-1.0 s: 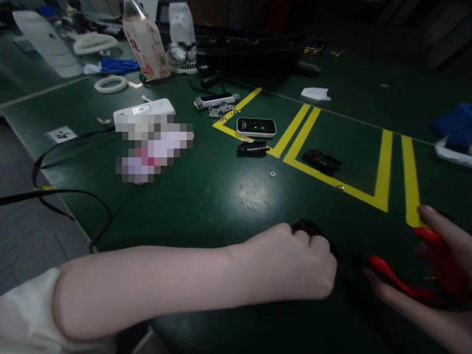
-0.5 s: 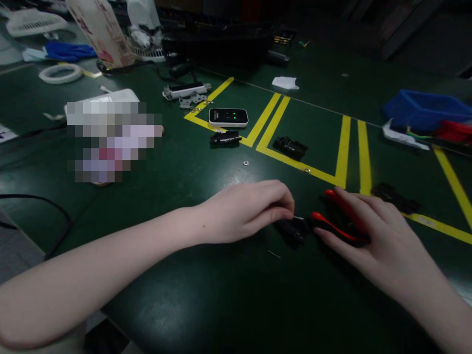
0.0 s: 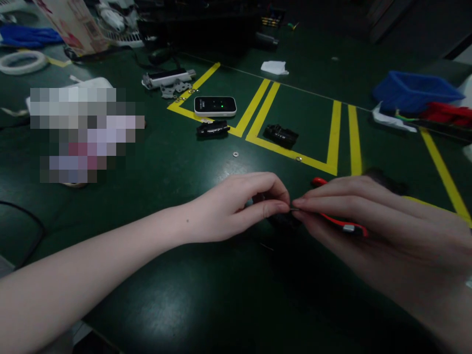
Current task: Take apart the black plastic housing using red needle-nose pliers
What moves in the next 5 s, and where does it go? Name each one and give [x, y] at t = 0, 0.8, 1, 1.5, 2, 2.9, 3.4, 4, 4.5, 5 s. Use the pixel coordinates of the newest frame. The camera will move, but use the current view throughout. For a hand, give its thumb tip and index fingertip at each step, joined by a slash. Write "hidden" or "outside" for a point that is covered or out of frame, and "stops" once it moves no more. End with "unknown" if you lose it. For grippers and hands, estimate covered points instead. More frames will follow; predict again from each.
red needle-nose pliers: [353, 222] [353, 222] [353, 222] [353, 222] [353, 222] outside [416, 176] [342, 191] [383, 182] [361, 199]
black plastic housing: [280, 215] [265, 205] [265, 204] [265, 204] [274, 209] [283, 214] [290, 218] hidden hidden [265, 196]
left hand: [284, 205]/[287, 211] [271, 217]/[282, 195] [270, 217]/[284, 188] [268, 215]/[284, 188] [271, 217]/[281, 189] [448, 239]/outside [424, 175]/[377, 154] [363, 210]/[333, 161] [278, 191]/[286, 240] [252, 198]/[265, 187]
right hand: [298, 213]/[296, 205] [287, 206]/[282, 205] [283, 206]/[280, 204] [282, 204]/[280, 203] [315, 210]/[321, 172] unknown

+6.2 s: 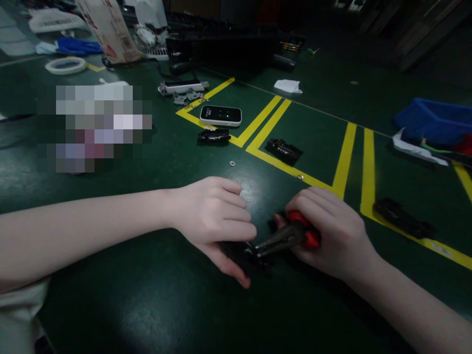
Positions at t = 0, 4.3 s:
black plastic housing: [245, 255] [242, 215]
left hand: [250, 288]/[234, 238] [249, 233]/[259, 203]

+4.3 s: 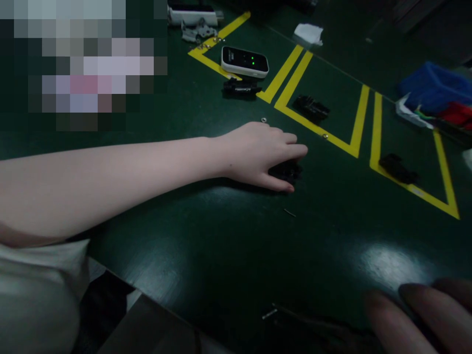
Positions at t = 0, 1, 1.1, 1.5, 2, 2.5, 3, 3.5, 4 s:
red needle-nose pliers: hidden hidden [388, 211] [354, 179] [358, 179] [365, 182] [370, 179] [376, 183] [377, 182]
black plastic housing: [285, 172] [283, 171] [284, 173] [308, 174] [311, 177] [314, 176] stops
left hand: [290, 188]/[294, 162] [292, 188]/[289, 166] [295, 190]/[290, 171] [324, 195]/[350, 141] [321, 192]/[346, 151] [328, 190]/[358, 152] [331, 193]/[362, 155] [328, 190]/[361, 148] [327, 191]/[361, 154]

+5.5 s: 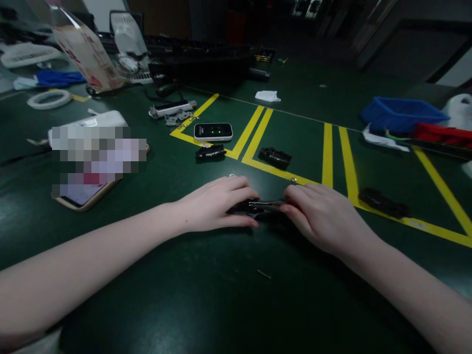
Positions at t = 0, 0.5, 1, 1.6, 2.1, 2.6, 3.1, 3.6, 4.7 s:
red needle-nose pliers: [282, 206] [283, 204] [288, 205] [299, 212] [313, 216] [319, 217] [315, 223] [315, 218] [308, 223]
black plastic housing: [246, 208] [249, 207] [246, 205] [249, 205] [248, 207] [249, 211] [247, 217] stops
left hand: [257, 225]/[259, 201] [257, 208]/[255, 202] [257, 206]/[254, 204] [257, 208]/[268, 194] [259, 207]/[264, 196] [261, 226]/[256, 204] [258, 231]/[262, 208] [262, 235]/[256, 214] [262, 239]/[254, 217]
right hand: [278, 203]/[287, 207] [281, 204]/[288, 201] [281, 215]/[285, 191] [310, 229]/[311, 189] [326, 229]/[325, 195] [326, 228]/[328, 203] [319, 234]/[320, 204] [317, 234]/[320, 204] [318, 241]/[319, 208]

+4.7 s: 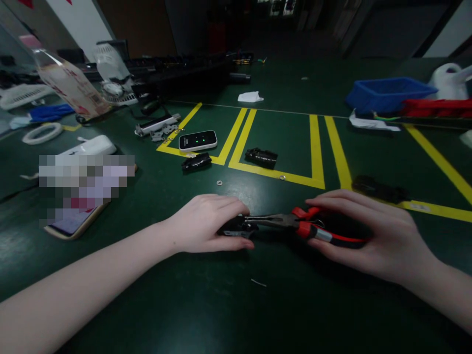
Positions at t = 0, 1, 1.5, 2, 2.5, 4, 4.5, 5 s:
red needle-nose pliers: [299, 222] [300, 225] [300, 225] [303, 225] [305, 224] [320, 214] stops
black plastic housing: [237, 227] [237, 227] [239, 225] [239, 223] [239, 225] [250, 194] [265, 218] [248, 220]
left hand: [252, 246]/[245, 223] [252, 245]/[245, 222] [253, 246]/[246, 219] [252, 246]/[246, 218] [252, 249]/[246, 223] [245, 201]/[241, 171] [253, 218]/[262, 179] [244, 189]/[259, 197]
right hand: [311, 240]/[307, 205] [311, 240]/[308, 211] [308, 242]/[307, 214] [310, 238]/[309, 212] [314, 237]/[311, 213] [323, 233]/[322, 205] [322, 239]/[322, 208] [321, 236]/[323, 206]

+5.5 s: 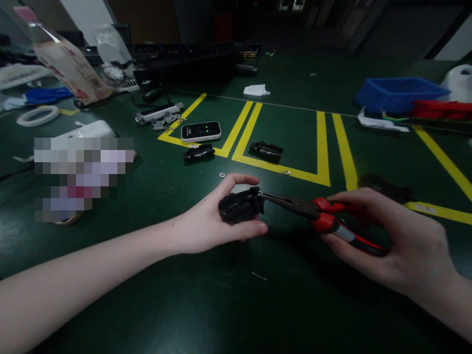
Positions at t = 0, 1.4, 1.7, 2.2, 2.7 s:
red needle-nose pliers: [319, 213] [318, 220] [310, 222] [307, 222] [308, 218]
black plastic housing: [241, 206] [239, 210] [239, 216] stops
left hand: [267, 232]/[264, 184] [254, 232]/[259, 200] [255, 235]/[258, 198] [255, 236]/[239, 212] [253, 235]/[237, 212]
right hand: [325, 233]/[329, 202] [328, 238]/[328, 206] [320, 239]/[321, 209] [319, 239]/[317, 207] [318, 238]/[317, 203]

